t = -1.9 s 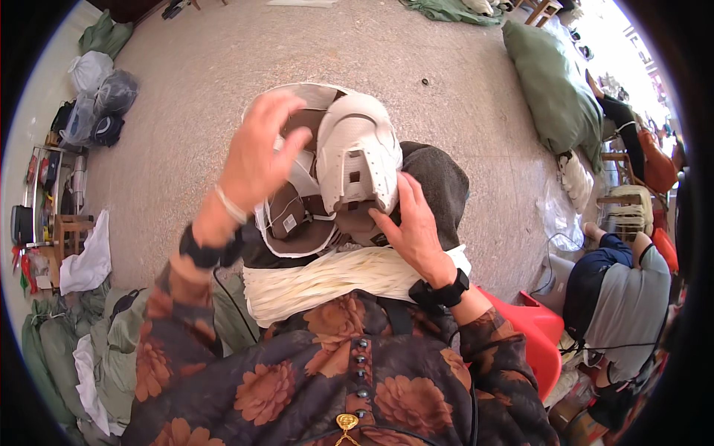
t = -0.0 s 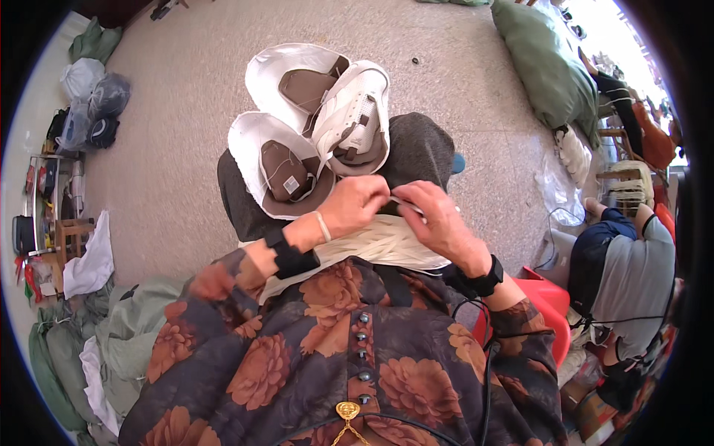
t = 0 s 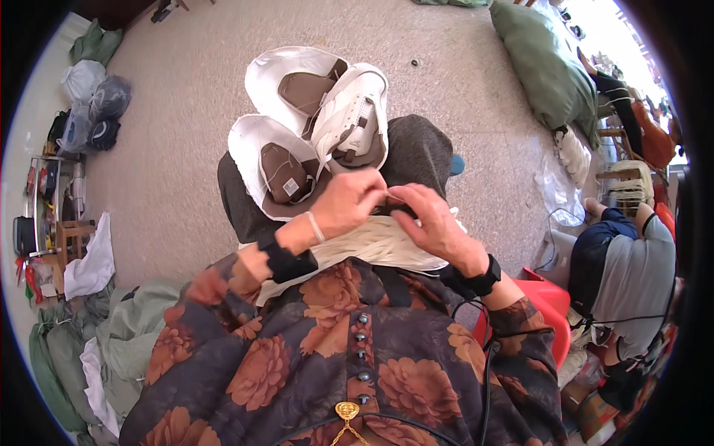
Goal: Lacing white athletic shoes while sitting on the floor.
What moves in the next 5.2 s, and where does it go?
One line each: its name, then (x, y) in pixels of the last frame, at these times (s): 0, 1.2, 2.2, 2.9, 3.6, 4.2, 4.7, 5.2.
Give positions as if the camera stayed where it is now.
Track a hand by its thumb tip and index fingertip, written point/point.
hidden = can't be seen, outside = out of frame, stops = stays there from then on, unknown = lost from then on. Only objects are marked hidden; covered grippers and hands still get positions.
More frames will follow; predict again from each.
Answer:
white athletic shoe upper: (354, 120) (354, 113) (347, 123) (357, 123) (364, 127) (368, 127) (375, 127) (357, 129)
white shoelace: (392, 197) (408, 200) (387, 194) (383, 203) (308, 204) (304, 203) (362, 126) (379, 141)
left hand: (376, 192)/(375, 191) (382, 169)/(366, 149) (377, 156)/(377, 135) (380, 149)/(374, 137) (387, 142)/(376, 135) (396, 149)/(389, 141) (309, 119)/(329, 130) (347, 182)/(354, 190)
right hand: (404, 204)/(401, 199) (464, 142)/(456, 147) (389, 121)/(390, 119) (383, 131)/(397, 134) (393, 141)/(402, 142) (399, 140)/(407, 141) (394, 128)/(392, 124) (453, 118)/(447, 104)

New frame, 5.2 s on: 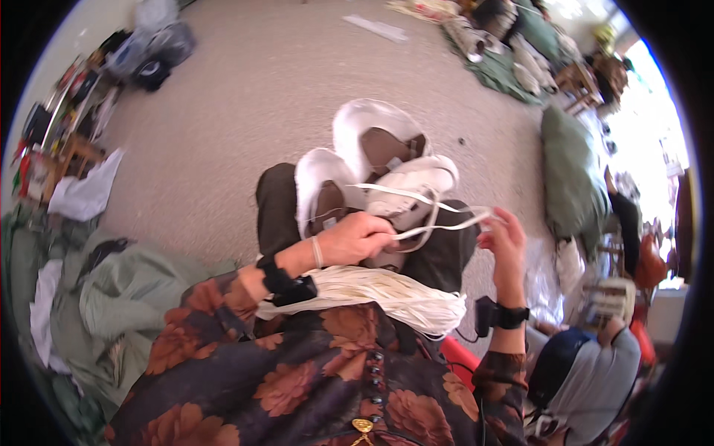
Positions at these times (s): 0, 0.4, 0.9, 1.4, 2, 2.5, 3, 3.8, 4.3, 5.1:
white athletic shoe upper: (404, 198) (404, 198) (404, 198) (404, 198) (404, 198) (404, 198) (401, 198) (401, 207) (393, 217) (396, 214)
white shoelace: (433, 217) (440, 226) (435, 233) (435, 217) (433, 219) (438, 212) (433, 205) (432, 210) (427, 212) (427, 207)
left hand: (398, 242)/(398, 250) (406, 243)/(403, 244) (424, 236)/(419, 234) (425, 233)/(421, 229) (419, 221)/(415, 218) (425, 219)/(421, 218) (419, 174)/(424, 151) (415, 205)/(432, 198) (419, 207)/(424, 198) (421, 204)/(424, 198)
right hand: (495, 221)/(494, 206) (462, 250)/(458, 263) (453, 249)/(449, 248) (433, 241)/(432, 230) (437, 236)/(437, 230) (429, 227)/(427, 224) (441, 210)/(436, 209) (442, 207)/(435, 208) (430, 216)/(426, 217) (430, 215)/(429, 217)

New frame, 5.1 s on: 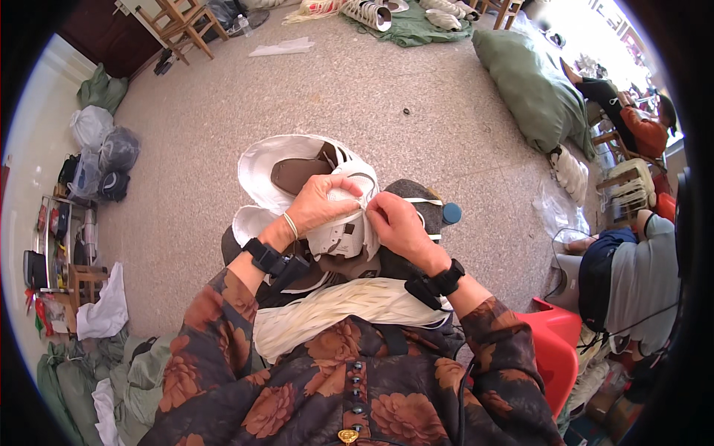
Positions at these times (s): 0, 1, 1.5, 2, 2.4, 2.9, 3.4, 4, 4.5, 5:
white athletic shoe upper: (346, 223) (340, 226) (338, 217) (340, 216) (338, 227) (349, 207) (348, 207) (348, 207) (351, 198) (350, 205)
white shoelace: (366, 204) (354, 194) (325, 183) (340, 196) (348, 170) (380, 164) (376, 177) (375, 192) (376, 192) (386, 192)
left hand: (357, 205)/(359, 197) (352, 187)/(363, 188) (333, 190)/(328, 184) (329, 185)/(328, 185) (320, 183)/(337, 186) (328, 194)/(335, 195) (278, 199)/(278, 197) (336, 185)/(336, 187) (343, 189)/(338, 186) (338, 206)/(336, 181)
right hand: (372, 210)/(374, 212) (360, 202)/(362, 196) (316, 146)/(318, 144) (345, 174)/(347, 169) (344, 194)/(352, 189) (443, 97)/(438, 99) (472, 154)/(462, 153) (426, 202)/(419, 192) (353, 226)/(347, 220) (367, 216)/(365, 210)

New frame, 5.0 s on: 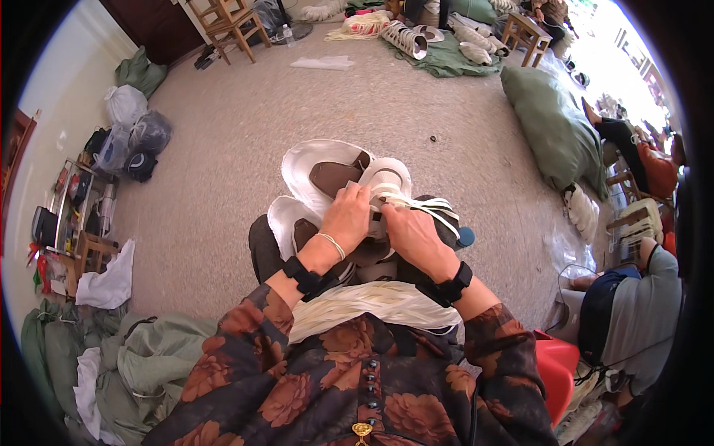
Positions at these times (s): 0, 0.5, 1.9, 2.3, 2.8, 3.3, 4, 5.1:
white athletic shoe upper: (378, 210) (378, 205) (373, 202) (357, 199) (357, 199) (357, 199) (374, 211) (362, 211)
white shoelace: (411, 204) (412, 201) (395, 197) (391, 201) (388, 199) (393, 199) (385, 237) (398, 212)
left hand: (366, 211)/(367, 189) (365, 206)/(364, 188) (369, 227)/(369, 215) (352, 229)/(354, 224) (327, 224)/(334, 215) (347, 226)/(352, 215) (391, 216)/(355, 180) (410, 271)/(411, 266)
right hand: (392, 223)/(391, 217) (382, 215)/(380, 207) (421, 220)/(421, 231) (426, 187)/(420, 181) (352, 221)/(350, 217) (364, 231)/(361, 225) (483, 331)/(477, 334) (415, 206)/(409, 200)

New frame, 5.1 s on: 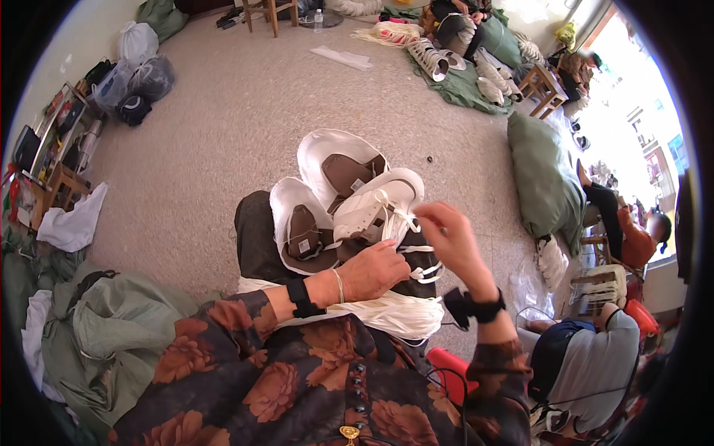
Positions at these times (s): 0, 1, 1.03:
left hand: (400, 279)/(402, 275) (400, 256)/(396, 252) (400, 256)/(397, 252)
right hand: (424, 219)/(419, 212) (399, 182)/(395, 180) (401, 183)/(398, 180)

